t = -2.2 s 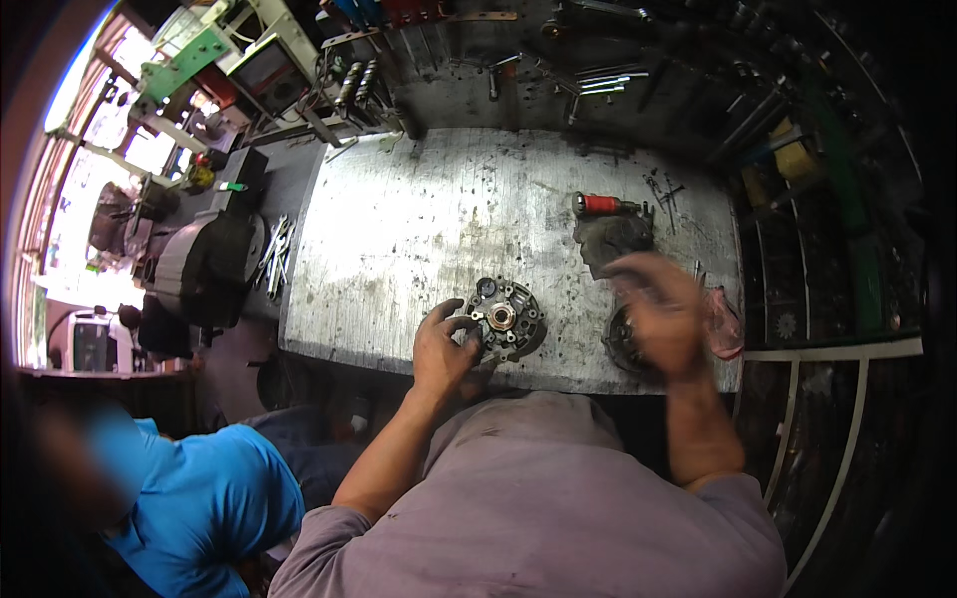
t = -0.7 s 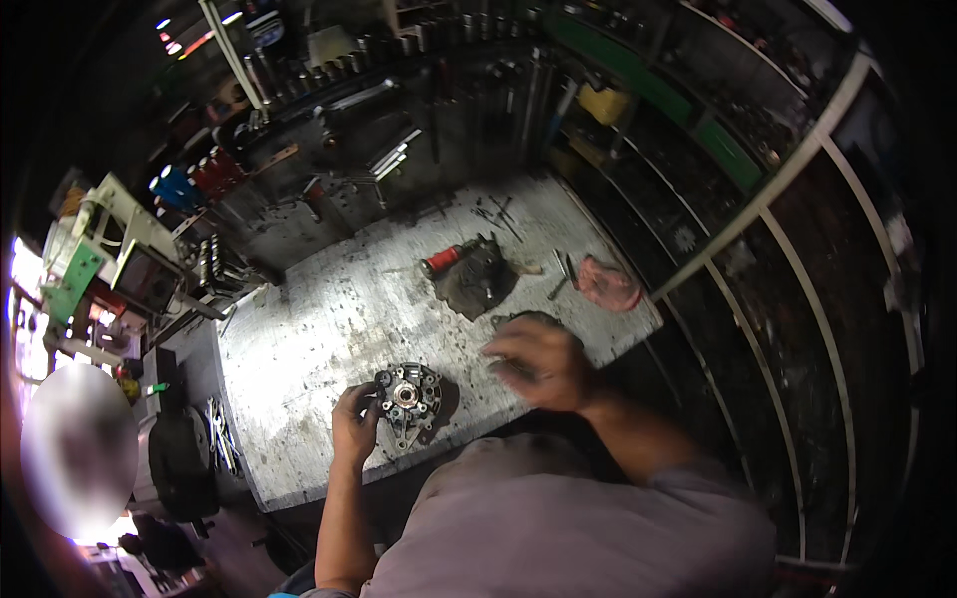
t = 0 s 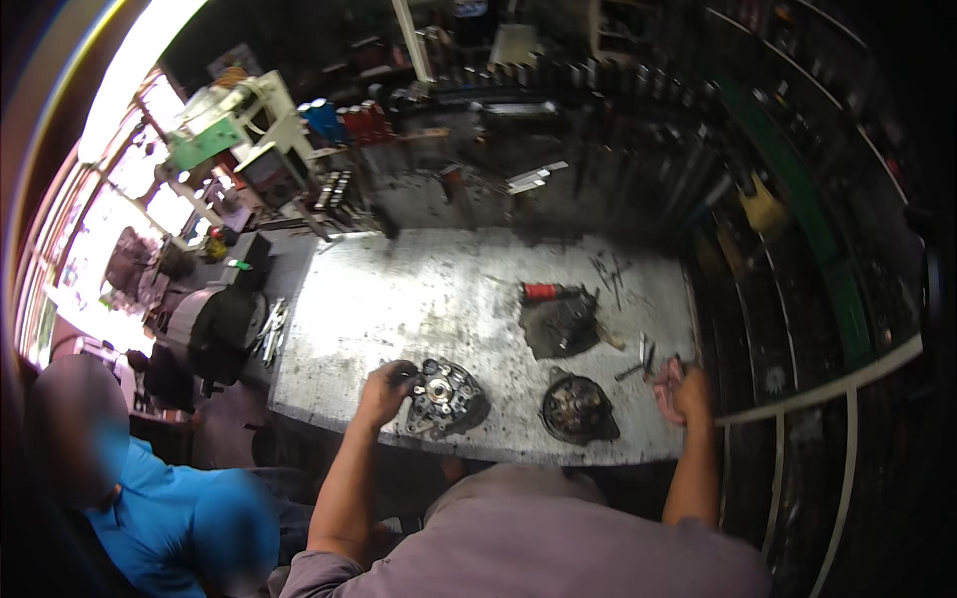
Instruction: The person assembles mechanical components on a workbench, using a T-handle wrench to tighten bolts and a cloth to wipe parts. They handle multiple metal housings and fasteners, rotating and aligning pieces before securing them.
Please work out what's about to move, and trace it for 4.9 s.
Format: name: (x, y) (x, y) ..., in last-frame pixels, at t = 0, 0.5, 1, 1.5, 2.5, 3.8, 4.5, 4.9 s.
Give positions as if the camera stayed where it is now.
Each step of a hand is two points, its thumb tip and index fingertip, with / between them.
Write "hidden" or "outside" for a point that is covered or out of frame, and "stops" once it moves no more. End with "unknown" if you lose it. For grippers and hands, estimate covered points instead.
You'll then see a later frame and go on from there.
silver alternator end housing: (441, 395) (434, 394) (441, 394) (440, 394) (445, 415) (457, 399) stops
three-way T-handle socket wrench: (643, 362) (643, 362) (633, 352) (660, 315) (419, 370) (425, 360) stops
pink cloth: (668, 390) (656, 314) stops
left hand: (413, 381)/(416, 373) (410, 381)/(415, 373) (416, 382)/(417, 372) (414, 381)/(419, 372) (438, 379)/(434, 368) (437, 373)/(437, 360) stops
right hand: (670, 369)/(679, 367) (656, 349)/(659, 334) (636, 360)/(635, 356) (663, 314)/(664, 298) (434, 370)/(434, 357) stops

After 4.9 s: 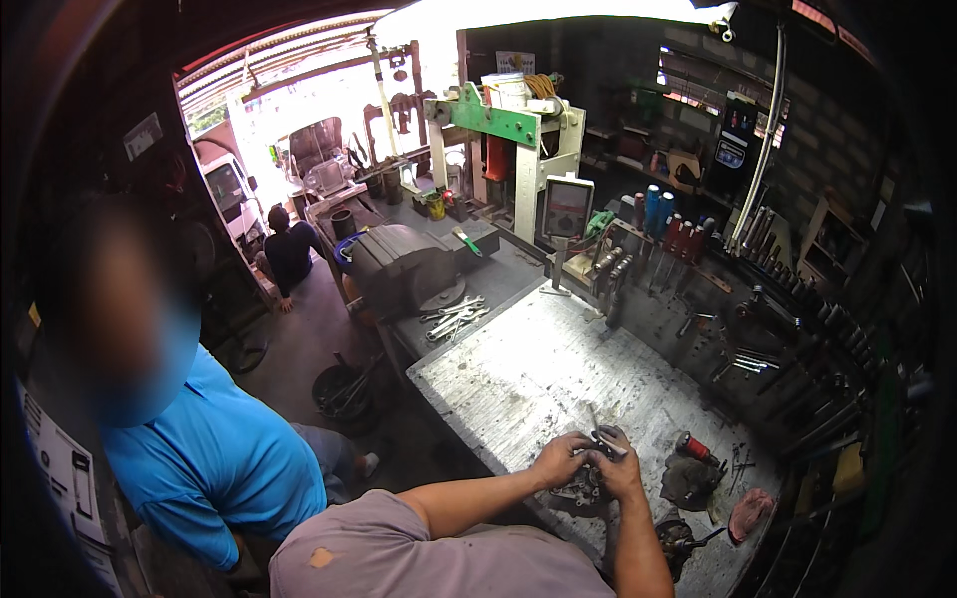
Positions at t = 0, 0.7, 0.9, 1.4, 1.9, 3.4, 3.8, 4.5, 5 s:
three-way T-handle socket wrench: (604, 441) (602, 437) (593, 445) (593, 443) (598, 439) (570, 451) (567, 456) (583, 435) (603, 453)
right hand: (592, 453)/(596, 442) (594, 452)/(597, 442) (593, 454)/(595, 444) (603, 452)/(606, 452) (596, 448)/(603, 449) (586, 455)/(590, 457) (578, 455)/(582, 453) (597, 451)/(596, 450) (620, 456)/(617, 455)

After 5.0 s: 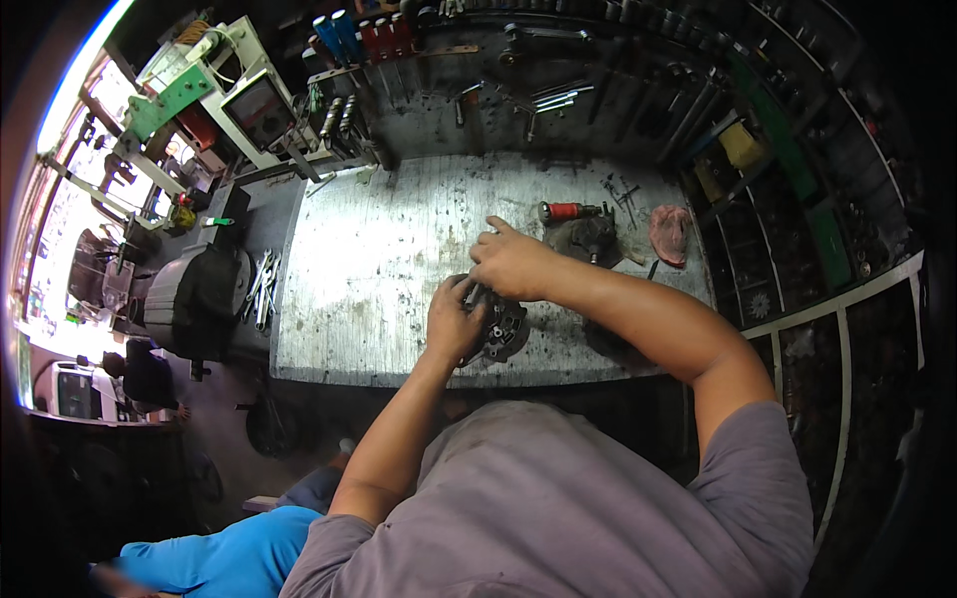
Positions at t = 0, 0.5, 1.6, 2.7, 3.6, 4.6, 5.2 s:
silver alternator end housing: (498, 327) (496, 328) (478, 339) (494, 332) stops
three-way T-handle socket wrench: (474, 290) (473, 276) (461, 280) (477, 274) (482, 272) (473, 264) (472, 285)
right hand: (492, 279)/(489, 280) (478, 278)/(487, 279) (462, 295)/(464, 279) (485, 285)/(481, 249) (474, 265)/(499, 268) (468, 259)/(471, 253) (488, 288)/(488, 282)

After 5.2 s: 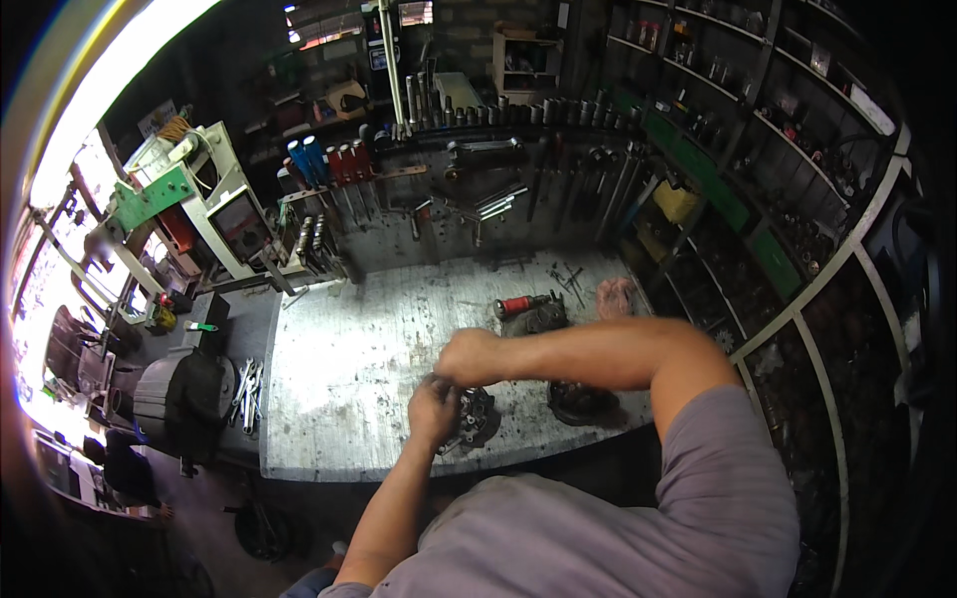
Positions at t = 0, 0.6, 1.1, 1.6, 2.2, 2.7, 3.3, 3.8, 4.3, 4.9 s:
three-way T-handle socket wrench: (443, 381) (437, 372) (431, 375) (434, 367) (447, 392) (444, 380) (470, 387) (465, 378) (467, 382) (477, 378)
left hand: (454, 387)/(454, 380) (455, 386)/(454, 382) (453, 385)/(453, 385) (453, 386)/(454, 379) (453, 394)/(449, 386) (450, 389)/(448, 377) (481, 393)/(473, 385) (474, 395)/(472, 387) stops
right hand: (456, 382)/(456, 377) (439, 374)/(441, 366) (441, 376)/(452, 365) (439, 370)/(443, 364) (449, 390)/(452, 380) (463, 368)/(461, 366) (485, 380)/(484, 379) (469, 393)/(486, 392) (468, 389)/(466, 380) (467, 390)/(468, 376)

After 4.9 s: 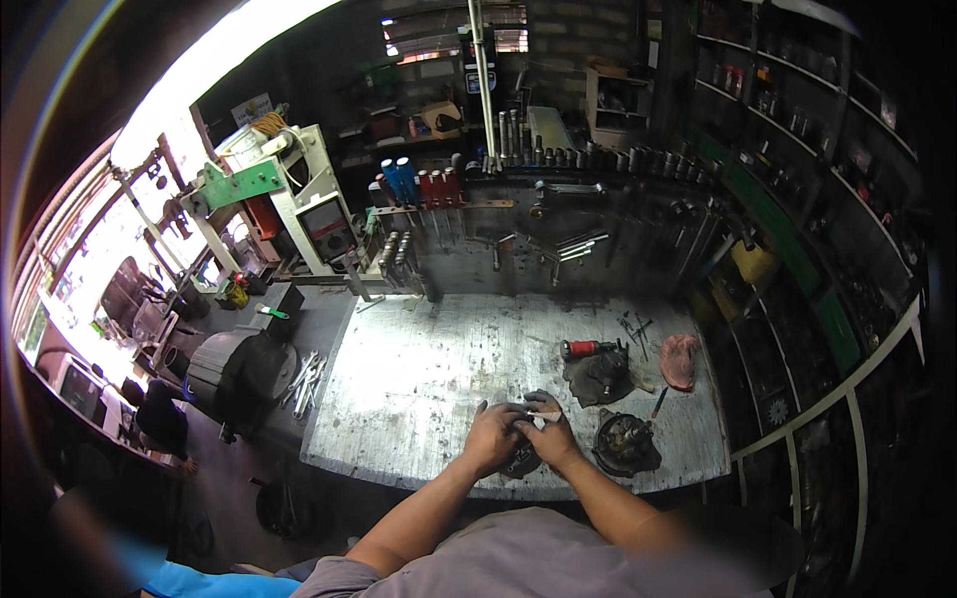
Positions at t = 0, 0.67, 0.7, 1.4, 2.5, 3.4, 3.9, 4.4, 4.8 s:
three-way T-handle socket wrench: (531, 413) (533, 415) (533, 412) (535, 415) (520, 411) (543, 430) (531, 436) (550, 421) (529, 463)
left hand: (519, 430)/(524, 415) (522, 435)/(523, 419) (522, 434)/(523, 417) (521, 427)/(523, 417) (531, 427)/(525, 422) (529, 430)/(523, 419) (527, 431)/(521, 423) (501, 449)/(506, 420) (518, 459)/(520, 434)
right hand: (519, 422)/(523, 409) (525, 426)/(526, 413) (524, 425)/(525, 412) (523, 423)/(522, 413) (528, 418)/(544, 415) (528, 430)/(532, 420) (532, 431)/(538, 424) (553, 418)/(552, 418) (532, 452)/(533, 446)

